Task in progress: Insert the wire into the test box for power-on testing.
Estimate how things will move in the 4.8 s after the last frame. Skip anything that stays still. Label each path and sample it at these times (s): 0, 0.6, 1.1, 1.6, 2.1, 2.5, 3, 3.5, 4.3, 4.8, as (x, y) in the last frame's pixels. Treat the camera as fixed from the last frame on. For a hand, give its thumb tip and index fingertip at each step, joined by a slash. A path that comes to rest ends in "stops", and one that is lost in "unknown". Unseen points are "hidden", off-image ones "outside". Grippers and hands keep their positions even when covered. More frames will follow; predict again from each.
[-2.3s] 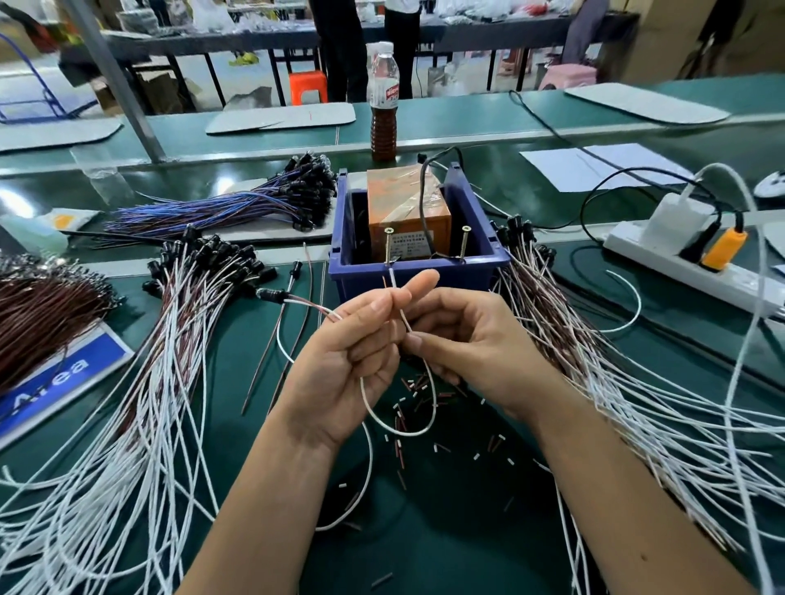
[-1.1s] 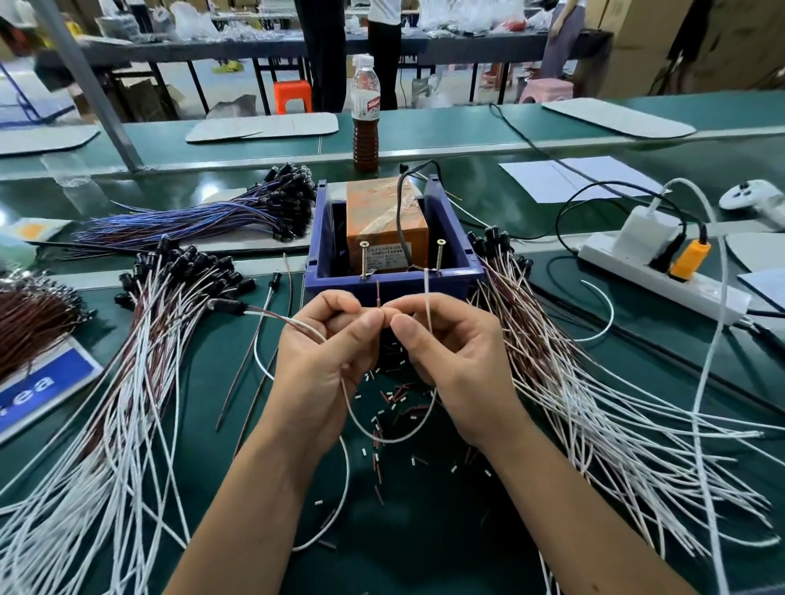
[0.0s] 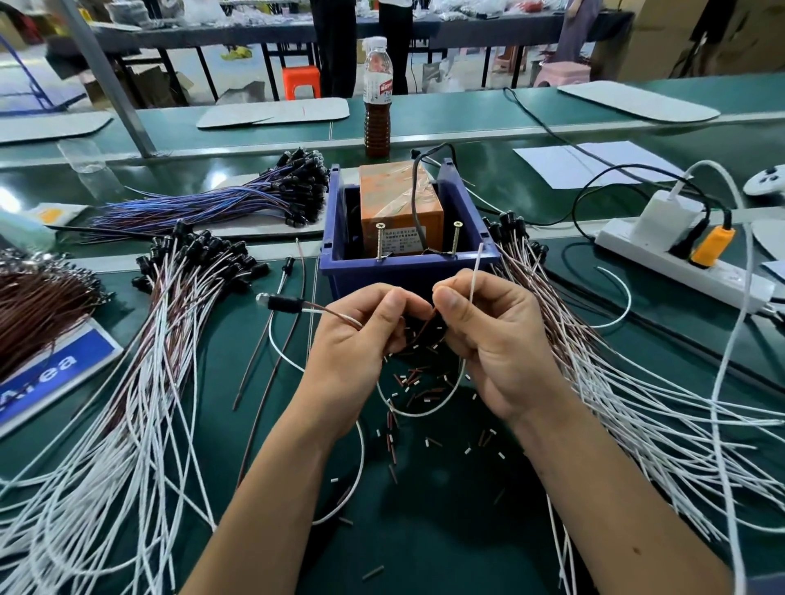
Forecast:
white and brown wire with small bulb: (380, 393) (386, 404) (369, 374) (372, 377) (373, 376) (374, 376) (373, 377) (373, 377) (406, 374) (621, 225)
left hand: (404, 294)/(430, 310) (418, 305)/(427, 307) (371, 281)/(365, 266) (367, 281)/(365, 256) (371, 283)/(368, 258) (373, 285)/(371, 261) (373, 284)/(371, 259) (373, 286)/(373, 262) (419, 260)/(429, 253) (608, 101)/(663, 121)
right hand: (438, 298)/(438, 298) (469, 256)/(438, 270) (518, 269)/(469, 252) (487, 273)/(478, 280) (487, 268)/(475, 258) (487, 266)/(471, 252) (484, 267)/(468, 254) (481, 270)/(464, 255) (536, 217)/(528, 230) (620, 217)/(607, 255)

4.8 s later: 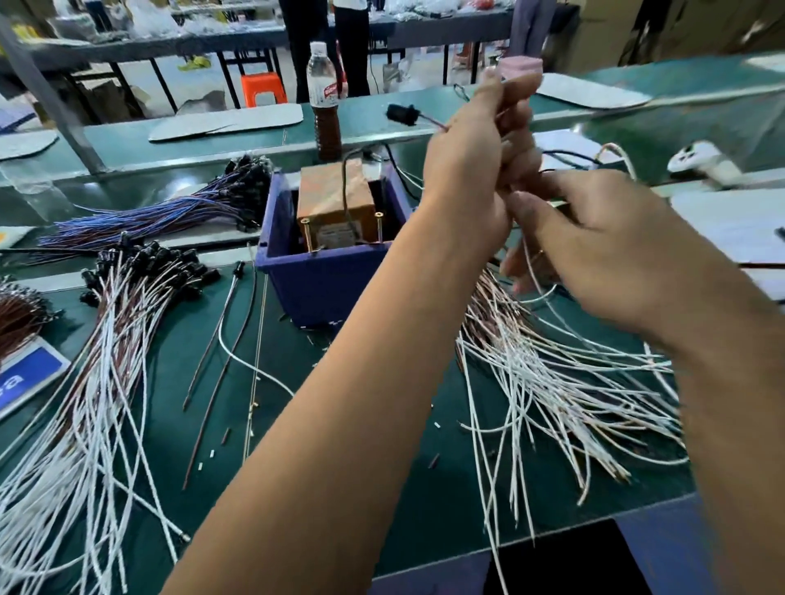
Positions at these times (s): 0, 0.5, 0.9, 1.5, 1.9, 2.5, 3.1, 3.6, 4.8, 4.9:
white and brown wire with small bulb: (513, 202) (496, 267) (490, 284) hidden hidden hidden hidden hidden hidden hidden
bundle of white and brown wires with black sockets: (515, 343) (515, 343) (515, 343) (501, 339) (527, 324) (516, 317) (523, 316) (530, 314) (490, 309) (490, 309)
left hand: (494, 93)/(536, 108) (485, 231)/(485, 232) (458, 247)/(457, 212) (465, 274)/(459, 271) (494, 269)/(470, 254) (467, 277)/(457, 269) (488, 284)/(481, 288) (470, 307)/(473, 312) (212, 315)/(215, 323) (218, 304)/(193, 323)
right hand: (504, 195)/(501, 231) (512, 286)/(507, 297) (489, 300)/(491, 269) (459, 316)/(498, 293) (509, 293)/(514, 289) (495, 281)/(497, 276) (511, 273)/(511, 261) (495, 258)/(484, 258) (260, 353)/(276, 354) (238, 355)/(255, 347)

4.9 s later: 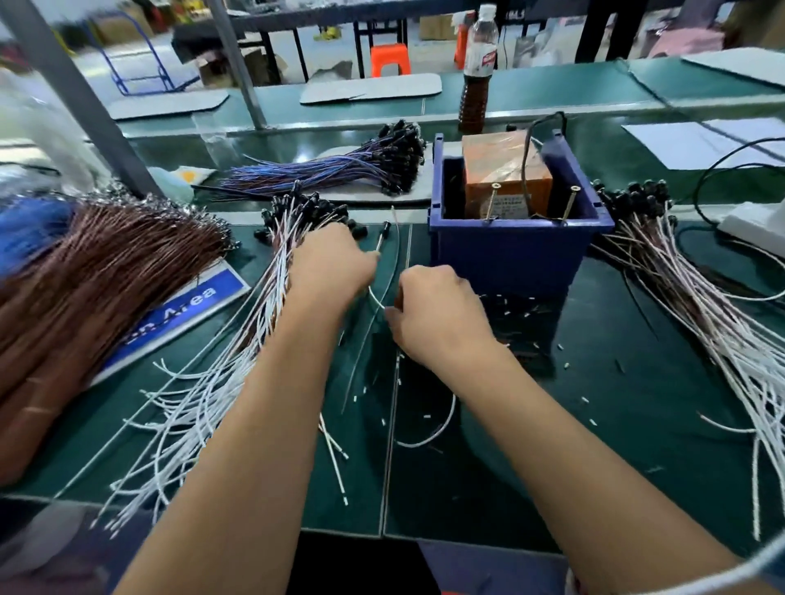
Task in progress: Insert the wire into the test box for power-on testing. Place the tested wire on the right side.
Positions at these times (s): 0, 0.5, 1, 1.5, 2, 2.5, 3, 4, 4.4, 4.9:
white and brown wire with small bulb: (383, 309) (375, 278) (409, 229) (483, 289) (507, 285) (512, 295) (484, 291) (516, 284) (503, 290) (500, 289)
left hand: (372, 258)/(350, 272) (354, 236)/(366, 242) (337, 169)/(352, 161) (468, 252)/(454, 263) (491, 299)/(490, 301) (487, 301)/(486, 307) (463, 266)/(470, 279) (502, 286)/(502, 291) (515, 298)/(508, 305) (511, 293)/(503, 301)
right hand: (389, 308)/(406, 304) (371, 280)/(382, 281) (420, 220)/(420, 229) (507, 271)/(515, 263) (517, 272)/(515, 271) (521, 272)/(519, 276) (536, 275)/(537, 291) (531, 278)/(524, 291) (521, 298)/(519, 303) (528, 277)/(527, 281)

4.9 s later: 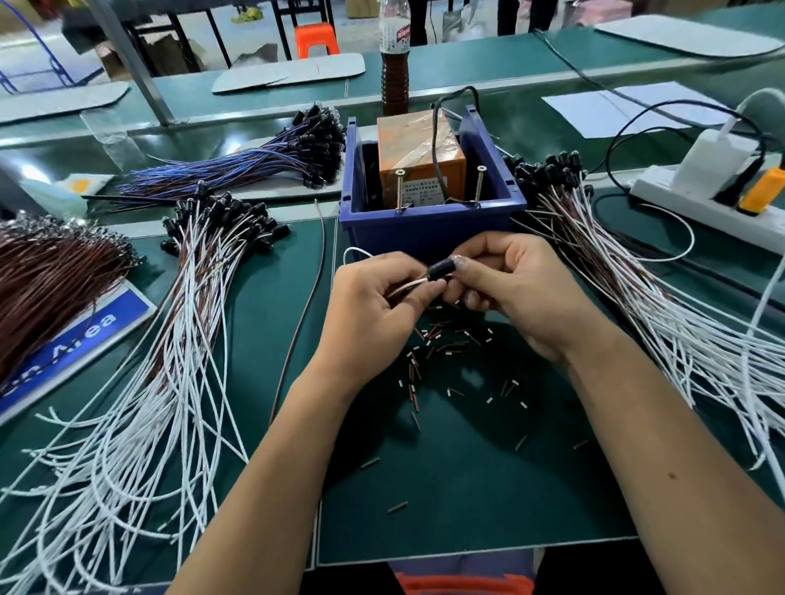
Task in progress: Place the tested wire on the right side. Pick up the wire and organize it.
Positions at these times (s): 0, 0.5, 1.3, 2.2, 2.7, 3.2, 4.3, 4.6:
white and brown wire with small bulb: (423, 281) (430, 263) (434, 260) (409, 331) (404, 333) (411, 329) stops
left hand: (435, 283)/(429, 292) (420, 266)/(418, 276) (427, 271)/(428, 281) (422, 249)/(438, 257) (384, 226)/(393, 229) (383, 220)/(389, 218) stops
right hand: (451, 264)/(450, 269) (454, 255)/(447, 281) (460, 250)/(461, 267) (455, 235)/(442, 231) (502, 202)/(496, 213) (506, 204)/(500, 205) (499, 205)/(486, 203) (500, 203)/(487, 203)

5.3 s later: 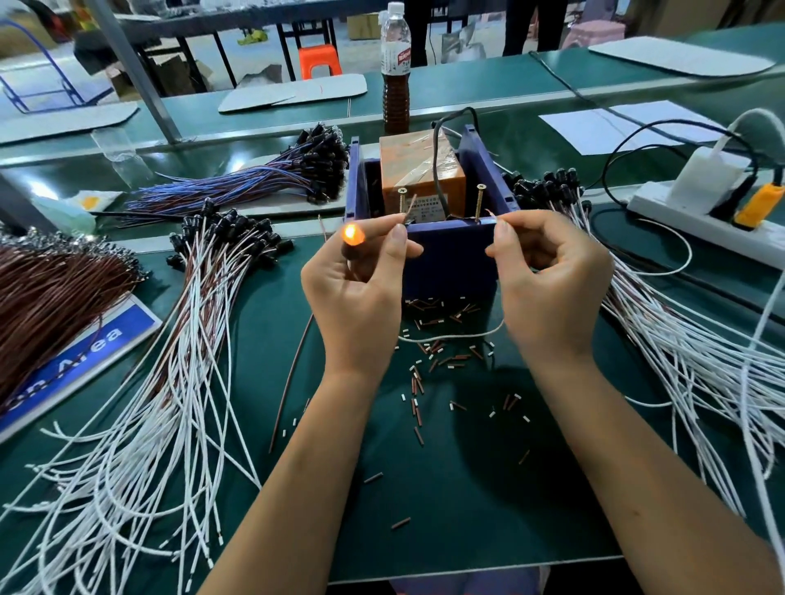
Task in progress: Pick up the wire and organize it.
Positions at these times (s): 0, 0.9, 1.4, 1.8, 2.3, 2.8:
white and brown wire with small bulb: (412, 340) (707, 119) (718, 92) (632, 238) (610, 266) hidden
left hand: (394, 235)/(400, 229) (636, 22)/(714, 5) (632, 78)/(680, 87) (568, 143)/(573, 170) (587, 214)/(553, 213) (575, 201)/(562, 213)
right hand: (509, 222)/(497, 222) (707, 139)/(680, 194) outside (662, 302)/(676, 340) (615, 308)/(640, 308) (621, 301)/(646, 306)

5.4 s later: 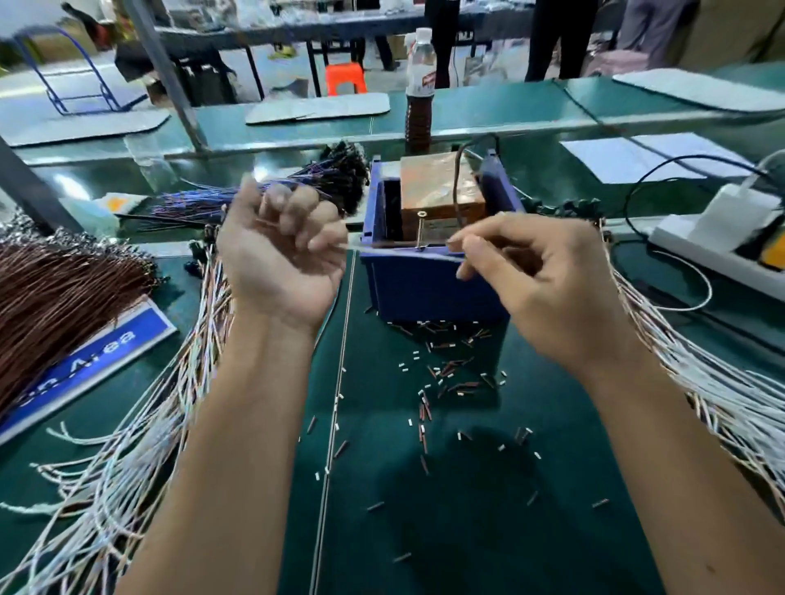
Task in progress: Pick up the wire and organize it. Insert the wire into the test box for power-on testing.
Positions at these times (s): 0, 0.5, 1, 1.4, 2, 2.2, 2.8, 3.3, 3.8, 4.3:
white and brown wire with small bulb: (392, 253) (396, 335) (390, 327) (413, 318) (426, 321) (447, 312) (453, 319) (460, 317) stops
left hand: (272, 176)/(288, 207) (279, 228)/(298, 274) (289, 246)/(301, 272) (346, 257)/(340, 286) (416, 294)/(401, 305) (437, 311)/(440, 307) (438, 320)/(439, 326) (433, 320)/(434, 325) (463, 326)/(460, 334) (469, 327)/(467, 330)
right hand: (469, 245)/(457, 255) (405, 360)/(401, 327) (408, 366)/(402, 342) (453, 311)/(460, 309) (460, 315)/(455, 300) (460, 313)/(461, 305) (463, 305)/(459, 302) (497, 277)/(494, 283) (469, 307)/(473, 311) (476, 325)/(472, 326)

